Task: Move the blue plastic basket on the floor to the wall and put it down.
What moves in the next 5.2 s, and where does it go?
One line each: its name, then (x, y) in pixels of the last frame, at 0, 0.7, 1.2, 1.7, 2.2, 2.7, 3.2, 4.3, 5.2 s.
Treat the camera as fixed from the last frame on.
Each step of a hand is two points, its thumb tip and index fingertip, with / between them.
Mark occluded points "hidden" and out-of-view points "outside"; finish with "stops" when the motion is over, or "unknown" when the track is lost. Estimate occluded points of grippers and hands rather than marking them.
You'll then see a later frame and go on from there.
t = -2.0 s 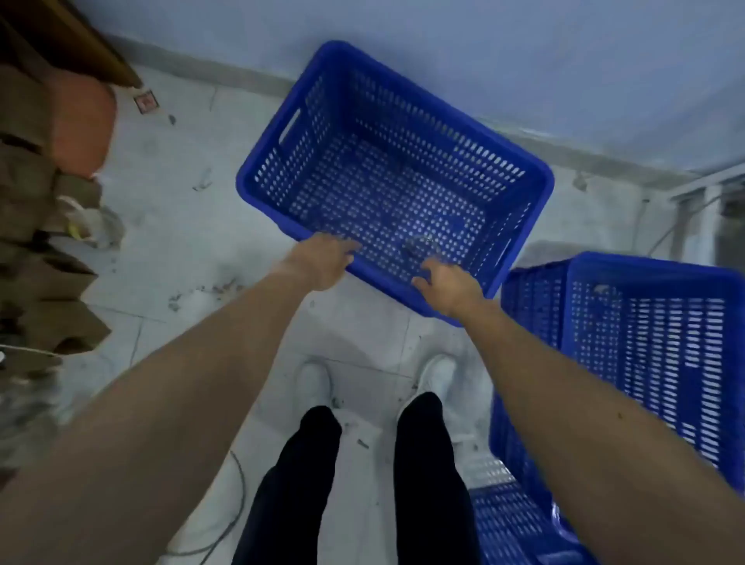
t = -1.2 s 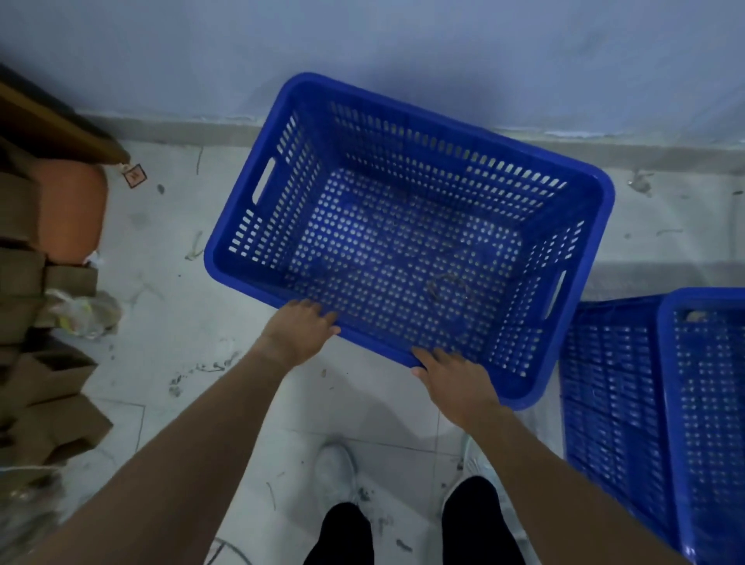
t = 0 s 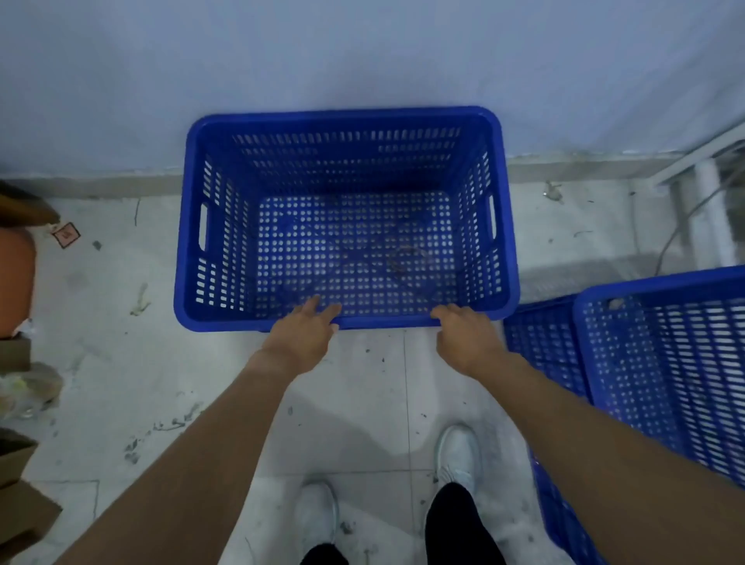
blue plastic basket: (347, 227) (329, 211) stops
blue plastic basket: (652, 384) (652, 384) (652, 384) (652, 384) (634, 421) (628, 413) (625, 412) (617, 439) outside
left hand: (333, 325)/(336, 299) (709, 422)/(600, 329) outside outside (684, 372)/(669, 349) (650, 358)/(650, 333) (659, 434)/(641, 450) (631, 477)/(621, 480) unknown
right hand: (446, 334)/(437, 320) outside outside outside outside outside outside outside unknown

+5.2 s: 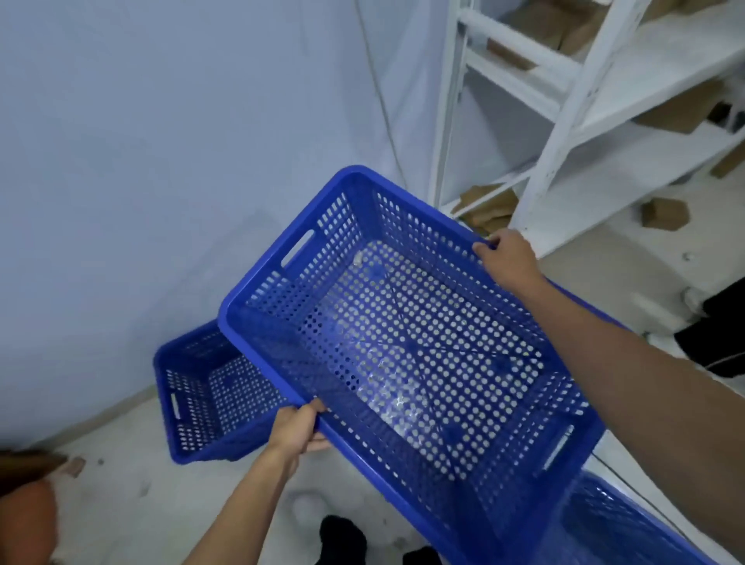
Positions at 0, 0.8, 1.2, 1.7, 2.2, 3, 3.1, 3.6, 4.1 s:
blue plastic basket: (419, 355) (208, 355) (201, 350) (210, 348) (212, 355) (220, 347) (218, 346) (219, 337) (223, 337)
left hand: (324, 407)/(330, 405) (147, 458)/(159, 457) (183, 431)/(190, 432) (192, 407)/(197, 411) (201, 403)/(205, 405) (193, 403)/(193, 431) (178, 410)/(177, 432) (153, 439)/(166, 417) (147, 448)/(158, 427)
right hand: (474, 245)/(483, 256) (175, 226)/(184, 235) (152, 242)/(158, 243) (164, 258)/(155, 255) (181, 268)/(172, 265) (202, 305)/(191, 287) (213, 319)/(205, 305) (253, 386)/(264, 367) (282, 376)/(273, 366)

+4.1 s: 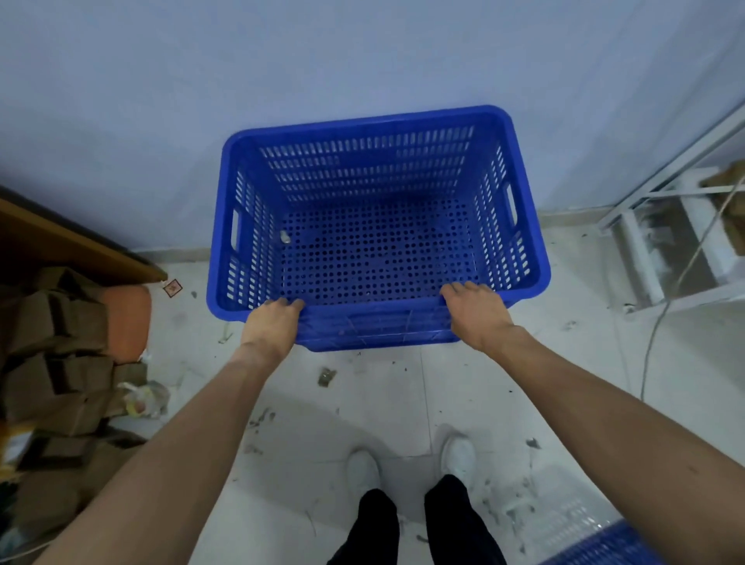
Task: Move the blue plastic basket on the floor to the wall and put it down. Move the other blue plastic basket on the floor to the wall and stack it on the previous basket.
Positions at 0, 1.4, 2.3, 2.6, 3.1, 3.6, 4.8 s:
blue plastic basket: (377, 227) (380, 223) (377, 223) (359, 222) stops
blue plastic basket: (605, 549) (605, 549) (605, 549) (605, 549) (605, 549) (605, 549) outside
left hand: (283, 322)/(297, 303) (284, 313)/(293, 305) (348, 323)/(341, 289) (411, 284)/(393, 252) outside/(719, 466) outside outside
right hand: (461, 309)/(449, 292) (444, 299)/(451, 285) (473, 301)/(476, 289) (525, 288)/(520, 275) outside outside outside

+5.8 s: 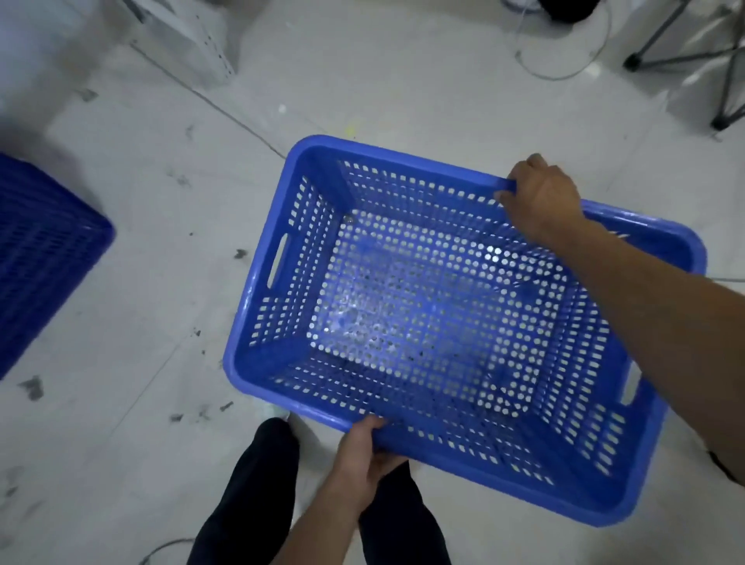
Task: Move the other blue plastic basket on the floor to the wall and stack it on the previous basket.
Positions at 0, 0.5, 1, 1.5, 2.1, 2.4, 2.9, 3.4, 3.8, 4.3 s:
blue plastic basket: (448, 324) (252, 277) outside outside hidden hidden outside hidden hidden hidden
left hand: (390, 420)/(395, 418) (164, 480)/(166, 477) outside outside unknown
right hand: (502, 188)/(517, 183) outside unknown

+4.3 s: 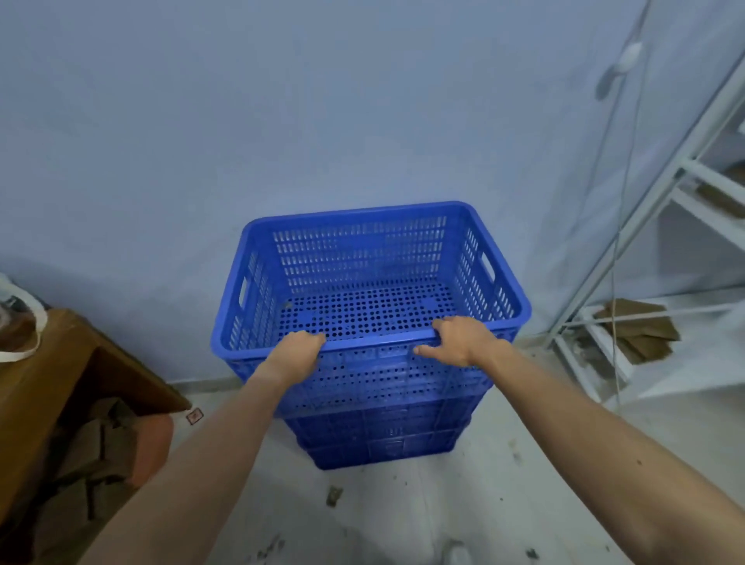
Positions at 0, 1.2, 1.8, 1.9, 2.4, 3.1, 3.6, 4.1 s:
blue plastic basket: (370, 301) (382, 290) stops
left hand: (312, 353)/(315, 349) (321, 340)/(326, 333) (340, 349)/(335, 340) (345, 354)/(337, 341) (357, 340)/(335, 350) (302, 347)/(235, 333) stops
right hand: (417, 348)/(444, 343) (446, 321)/(455, 323) (436, 334)/(455, 329) (436, 336)/(456, 331) (437, 334)/(458, 329) (491, 309)/(522, 287) (499, 310)/(522, 285) (499, 309)/(522, 287)

